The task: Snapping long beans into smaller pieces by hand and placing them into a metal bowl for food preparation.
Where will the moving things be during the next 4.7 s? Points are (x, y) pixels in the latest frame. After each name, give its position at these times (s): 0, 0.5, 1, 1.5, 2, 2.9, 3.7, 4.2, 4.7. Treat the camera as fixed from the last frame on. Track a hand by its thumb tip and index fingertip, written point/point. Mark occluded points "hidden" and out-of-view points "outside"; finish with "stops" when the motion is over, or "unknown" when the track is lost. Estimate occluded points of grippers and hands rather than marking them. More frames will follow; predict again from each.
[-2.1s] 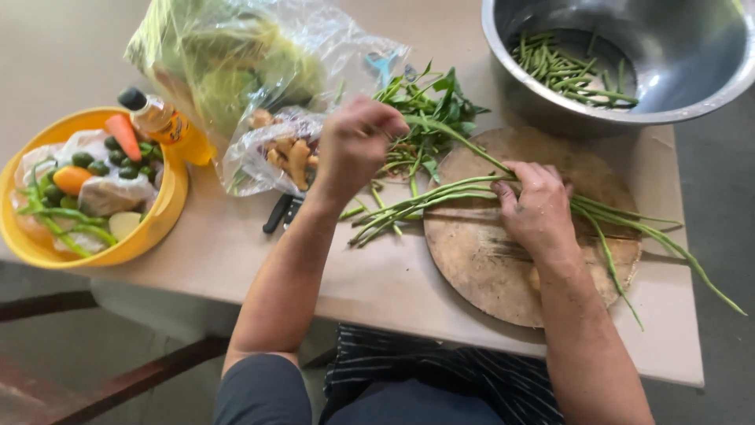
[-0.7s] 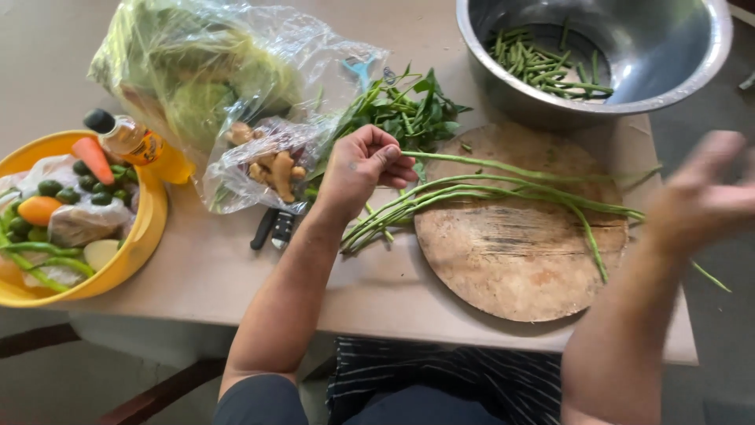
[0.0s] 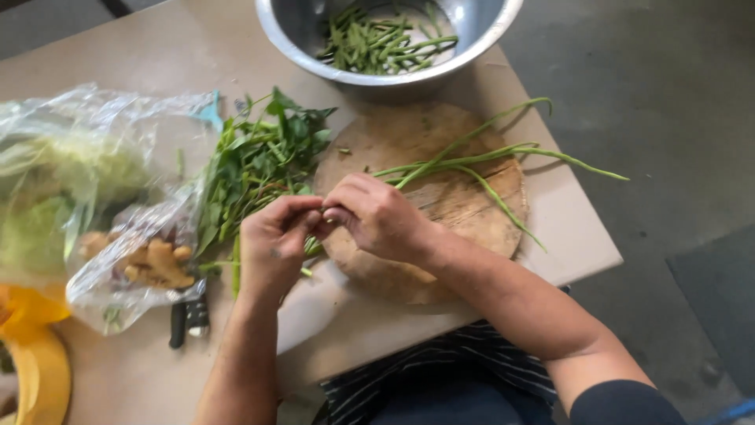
long green bean: (439, 159) (430, 165) (431, 160) (424, 168) (421, 164) (408, 154) (409, 160) (392, 185) (384, 189)
left hand: (319, 210)/(320, 202) (323, 205)/(327, 210) (321, 216)/(331, 220) (331, 208)/(336, 210) (311, 208)/(313, 204) (294, 223)/(304, 229) (298, 207)/(300, 223) (236, 183)/(253, 182) (286, 217)/(305, 227)
right hand: (321, 212)/(324, 209) (323, 214)/(323, 210) (319, 225)/(319, 221) (328, 210)/(330, 205) (320, 212)/(312, 185) (377, 153)/(368, 146) (358, 174)/(358, 163) (321, 218)/(321, 217) (330, 208)/(333, 205)

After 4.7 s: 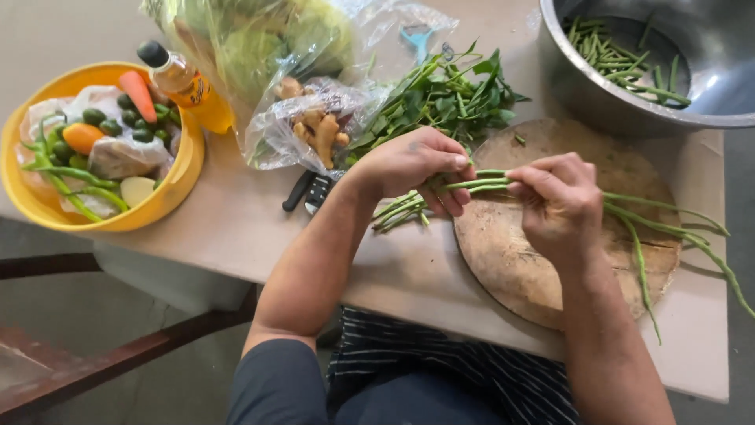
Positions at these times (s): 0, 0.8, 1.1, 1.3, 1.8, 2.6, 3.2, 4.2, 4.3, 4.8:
long green bean: (578, 191) (567, 192) (560, 197) (561, 195) (563, 197) (531, 191) (537, 187) (508, 185) (509, 184) (511, 161)
left hand: (468, 163)/(473, 181) (473, 149)/(460, 155) (452, 106)/(448, 117) (481, 153)/(485, 166) (487, 183)/(493, 195) (448, 103)/(450, 113) (491, 187)/(490, 198) (490, 179)/(486, 190) (490, 183)/(489, 194) (475, 161)/(466, 166)
right hand: (507, 178)/(510, 178) (514, 170)/(519, 166) (497, 183)/(502, 182) (498, 185)/(505, 184) (491, 191)/(497, 193) (499, 184)/(502, 184) (491, 190)/(505, 160) (495, 192)/(501, 172) (493, 196)/(501, 166) (520, 174)/(531, 162)

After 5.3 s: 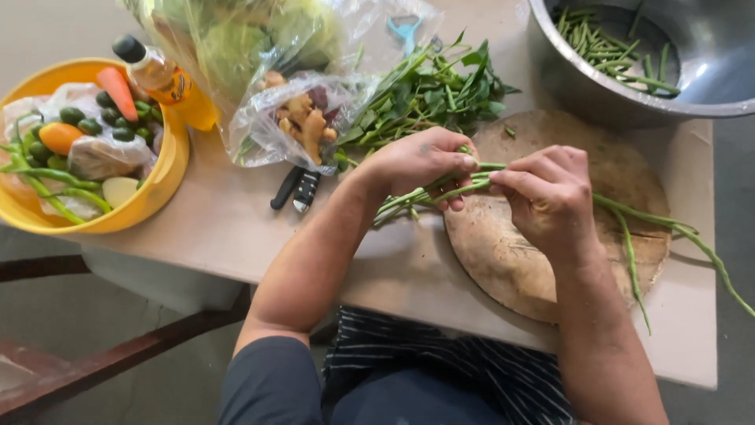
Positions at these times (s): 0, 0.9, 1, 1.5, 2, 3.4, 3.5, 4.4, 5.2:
long green bean: (484, 181) (504, 153) (485, 146) (481, 177) (472, 168) (496, 177) (510, 182) (578, 149) hidden
left hand: (472, 164)/(477, 172) (456, 156)/(445, 161) (450, 135)/(443, 141) (472, 174)/(473, 181) (466, 173)/(460, 183) (507, 187)/(509, 176) (527, 187)/(535, 175) (593, 152)/(584, 157) (541, 159)/(546, 155)
right hand: (488, 177)/(495, 184) (534, 157)/(542, 154) (515, 170)/(522, 170) (504, 175)/(510, 173) (505, 175)/(511, 179) (512, 181)/(508, 187) (528, 180)/(520, 183) (605, 164)/(593, 173) (546, 150)/(539, 159)

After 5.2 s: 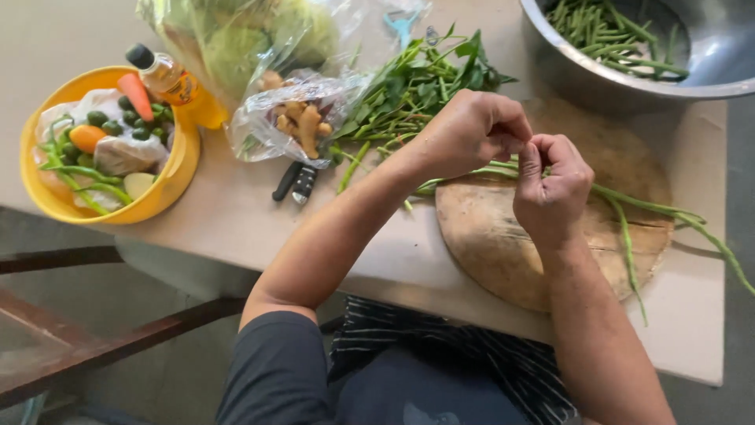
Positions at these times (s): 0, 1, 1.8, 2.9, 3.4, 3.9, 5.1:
long green bean: hidden (517, 163) (591, 101) (615, 185) (657, 190) (628, 190) (598, 168)
left hand: (524, 145)/(528, 141) (425, 168)/(421, 166) (419, 89)/(413, 100) (484, 148)/(498, 150) (506, 166)/(501, 159) (482, 148)/(489, 147) (459, 152)/(467, 165)
right hand: (531, 135)/(525, 145) (501, 170)/(509, 151) (722, 135)/(744, 100) (499, 155)/(500, 154) (522, 150)/(515, 158) (493, 158)/(492, 140) (531, 148)/(529, 141)

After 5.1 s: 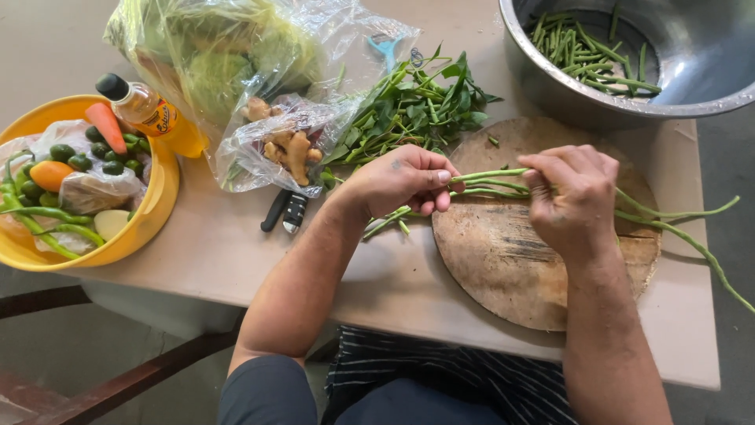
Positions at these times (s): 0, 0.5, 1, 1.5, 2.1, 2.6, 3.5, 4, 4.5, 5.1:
long green bean: (590, 189) (605, 195) (624, 205) (626, 205) (618, 206) (622, 204) (612, 199) (615, 201) (570, 181) (567, 174)
left hand: (452, 177)/(461, 190) (474, 180)/(475, 188) (483, 182)/(489, 183) (484, 186)/(491, 182) (470, 170)/(476, 161) (482, 187)/(494, 181) (480, 183)/(475, 189) (429, 142)/(438, 116) (443, 180)/(458, 188) (448, 163)/(447, 171)
right hand: (522, 170)/(520, 163) (481, 185)/(484, 182) (491, 187)/(495, 182) (503, 184)/(501, 180) (499, 182)/(500, 180) (489, 183)/(494, 179) (482, 187)/(485, 188) (488, 186)/(486, 186) (527, 170)/(514, 166) (515, 167)/(522, 160)

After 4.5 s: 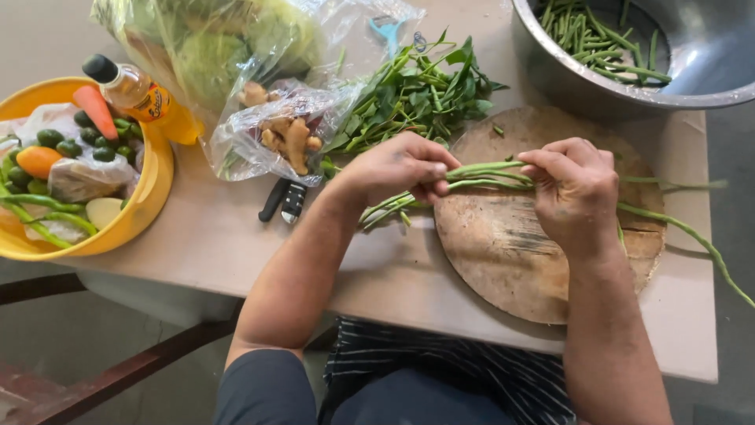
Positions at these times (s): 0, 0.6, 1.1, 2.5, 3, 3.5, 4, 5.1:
long green bean: (578, 172) (575, 166) (552, 184) (518, 178) (503, 180) (509, 184) (515, 183) (503, 178)
left hand: (447, 170)/(462, 179) (452, 153)/(451, 161) (426, 108)/(437, 119) (441, 105)/(443, 107) (437, 99)/(440, 98) (442, 126)/(451, 141) (466, 172)/(470, 184) (478, 167)/(479, 179)
right hand: (533, 161)/(520, 157) (521, 157)/(528, 150) (495, 174)/(499, 172) (492, 167)/(494, 160) (479, 173)/(484, 164) (485, 179)/(483, 178) (483, 174)/(485, 172) (486, 175)/(489, 170)

